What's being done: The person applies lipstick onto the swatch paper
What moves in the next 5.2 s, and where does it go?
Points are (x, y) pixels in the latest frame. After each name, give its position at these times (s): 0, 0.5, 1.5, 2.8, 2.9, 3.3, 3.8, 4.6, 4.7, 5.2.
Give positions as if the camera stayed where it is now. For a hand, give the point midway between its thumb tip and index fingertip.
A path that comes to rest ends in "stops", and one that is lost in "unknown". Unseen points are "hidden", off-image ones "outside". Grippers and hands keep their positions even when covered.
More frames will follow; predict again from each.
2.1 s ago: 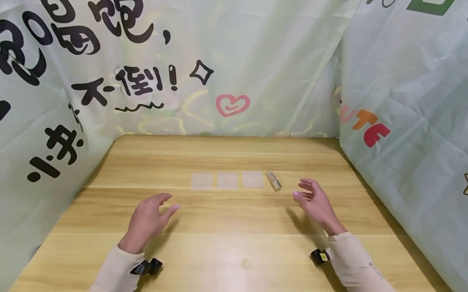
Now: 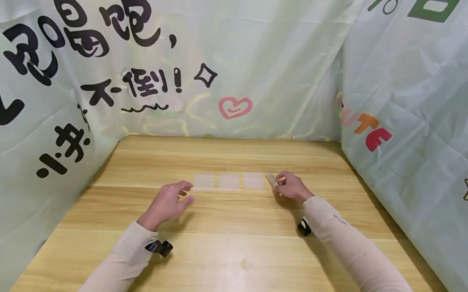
silver tube of red lipstick: (275, 183) (274, 179) (263, 177) (247, 188) (247, 188) (243, 187) stops
clear pink lipstick cap: (271, 179) (270, 175) (254, 177) (239, 189) (238, 189) (235, 188) stops
left hand: (196, 194) (198, 184) (220, 174) (240, 188) (241, 190) (241, 190) (240, 191) stops
right hand: (279, 184) (278, 178) (268, 178) (254, 187) (253, 187) (250, 187) stops

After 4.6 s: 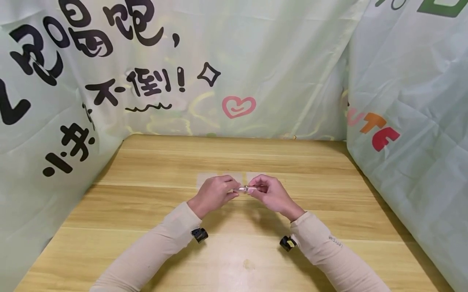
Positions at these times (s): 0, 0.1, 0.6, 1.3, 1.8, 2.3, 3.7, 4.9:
clear pink lipstick cap: (238, 190) (238, 190) (237, 191) (232, 186) (231, 193) (228, 200) (225, 207) hidden
left hand: (243, 192) (243, 192) (240, 192) (235, 188) (236, 195) (234, 203) (237, 204) (245, 177)
right hand: (252, 191) (251, 191) (253, 190) (259, 186) (260, 186) (259, 186) (257, 186) (255, 183)

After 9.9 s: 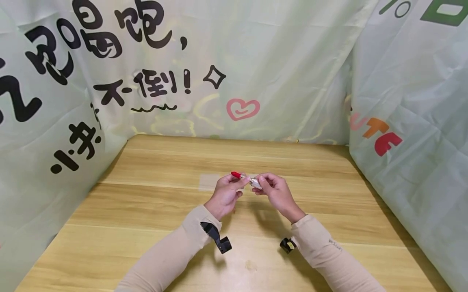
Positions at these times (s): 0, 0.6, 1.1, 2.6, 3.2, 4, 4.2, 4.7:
silver tube of red lipstick: (249, 180) (248, 178) (250, 174) (242, 173) (237, 174) (233, 175) (230, 174) (226, 173)
left hand: (252, 179) (250, 175) (242, 172) (216, 175) (210, 181) stops
right hand: (260, 180) (257, 179) (259, 175) (250, 174) (244, 175) (239, 175) (236, 174) (231, 172)

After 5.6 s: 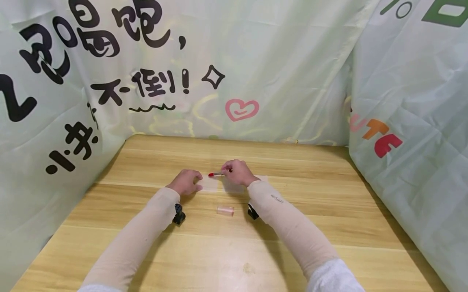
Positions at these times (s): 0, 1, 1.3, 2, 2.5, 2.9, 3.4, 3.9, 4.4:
right hand: (225, 172) (224, 173) (225, 174) (226, 176) (226, 177) (226, 178) (226, 179) stops

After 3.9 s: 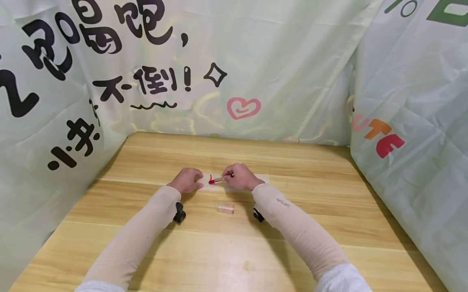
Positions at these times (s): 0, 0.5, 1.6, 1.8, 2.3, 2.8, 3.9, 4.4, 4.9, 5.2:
silver tube of red lipstick: (222, 178) (222, 180) (222, 184) (222, 184) (221, 184) (223, 183) (228, 176) (234, 173) (242, 171) (245, 172)
right hand: (226, 179) (227, 180) (227, 183) (227, 183) (227, 184) (228, 183) (234, 176) (241, 173) (248, 171) (252, 170)

